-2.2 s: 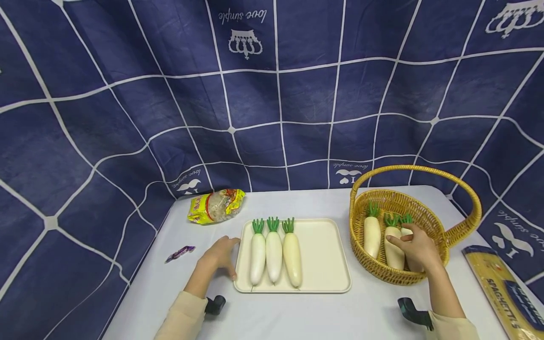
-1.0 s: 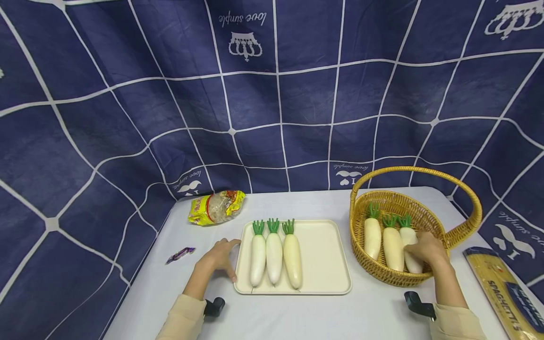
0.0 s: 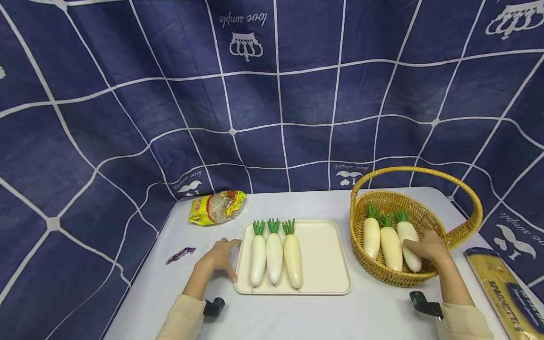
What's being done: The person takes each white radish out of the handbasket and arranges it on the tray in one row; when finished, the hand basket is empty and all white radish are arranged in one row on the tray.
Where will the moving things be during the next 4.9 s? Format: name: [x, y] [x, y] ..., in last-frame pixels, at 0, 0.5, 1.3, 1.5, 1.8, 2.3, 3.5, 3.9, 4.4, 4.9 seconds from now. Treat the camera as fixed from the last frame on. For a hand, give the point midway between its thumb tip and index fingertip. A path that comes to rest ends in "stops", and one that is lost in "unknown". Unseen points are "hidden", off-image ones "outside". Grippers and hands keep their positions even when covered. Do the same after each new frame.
white radish with green top: [410, 244] [408, 236] [393, 235] [384, 236] [376, 234] [366, 243] [324, 247] [318, 249] [312, 252] [308, 255]
right hand: [415, 238] [417, 232] [400, 233] [392, 233] [382, 231] [370, 239] [326, 243] [319, 246] [311, 251] [307, 254]

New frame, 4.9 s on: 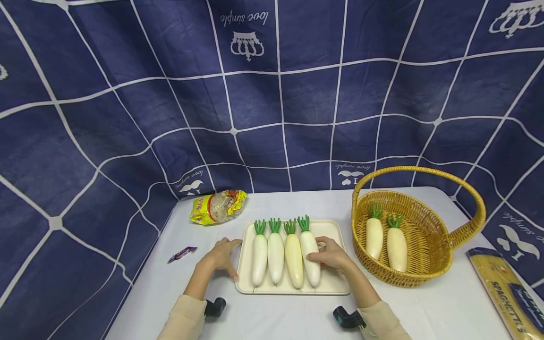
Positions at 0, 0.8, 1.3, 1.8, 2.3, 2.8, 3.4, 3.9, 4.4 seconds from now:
right hand: [309, 254] [308, 254] [307, 251] [307, 251] [305, 250] [304, 249] [315, 246] [339, 232] [373, 220]

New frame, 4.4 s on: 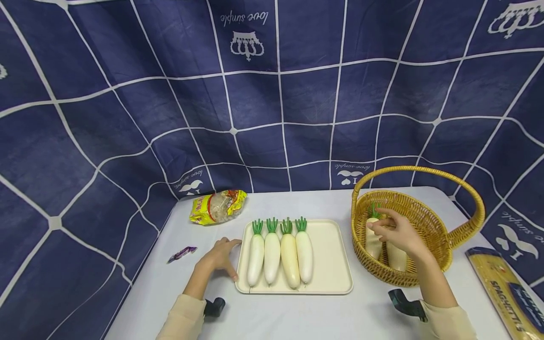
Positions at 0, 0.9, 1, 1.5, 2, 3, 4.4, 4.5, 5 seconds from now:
cream-white radish with green top: [397, 252] [397, 252] [397, 252] [397, 252] [397, 252] [396, 248] [390, 234] [390, 234] [385, 239]
right hand: [373, 219] [390, 221] [391, 218] [390, 213] [390, 222] [393, 234] [390, 221] [390, 222] [382, 223]

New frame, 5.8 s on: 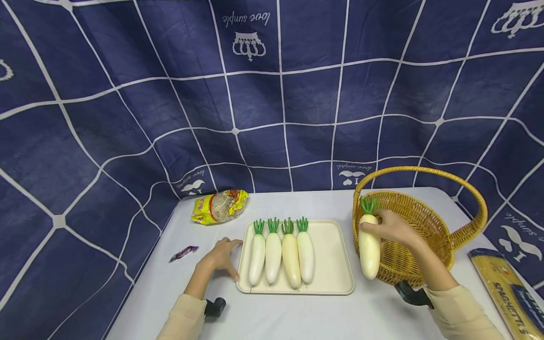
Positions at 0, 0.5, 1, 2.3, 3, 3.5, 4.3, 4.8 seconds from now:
cream-white radish with green top: [369, 244] [364, 247] [355, 252] [322, 255] stops
right hand: [365, 228] [363, 229] [350, 233] [315, 238] [319, 239] [320, 235] [358, 217] [377, 217]

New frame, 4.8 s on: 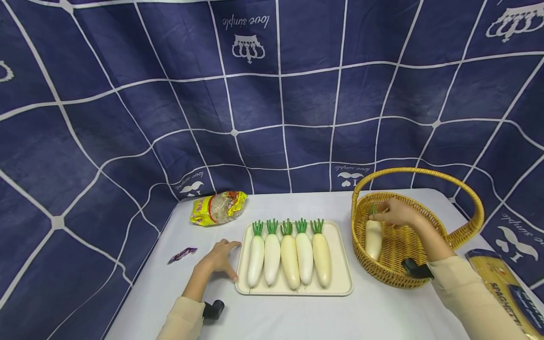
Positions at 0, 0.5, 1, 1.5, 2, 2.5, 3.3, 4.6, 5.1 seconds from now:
cream-white radish with green top: [373, 239] [373, 239] [373, 239] [373, 238] [374, 239] [376, 239] [382, 226] [369, 258] [344, 259]
right hand: [376, 218] [385, 224] [377, 228] [372, 233] [373, 232] [374, 230] [381, 217] [366, 239] [341, 239]

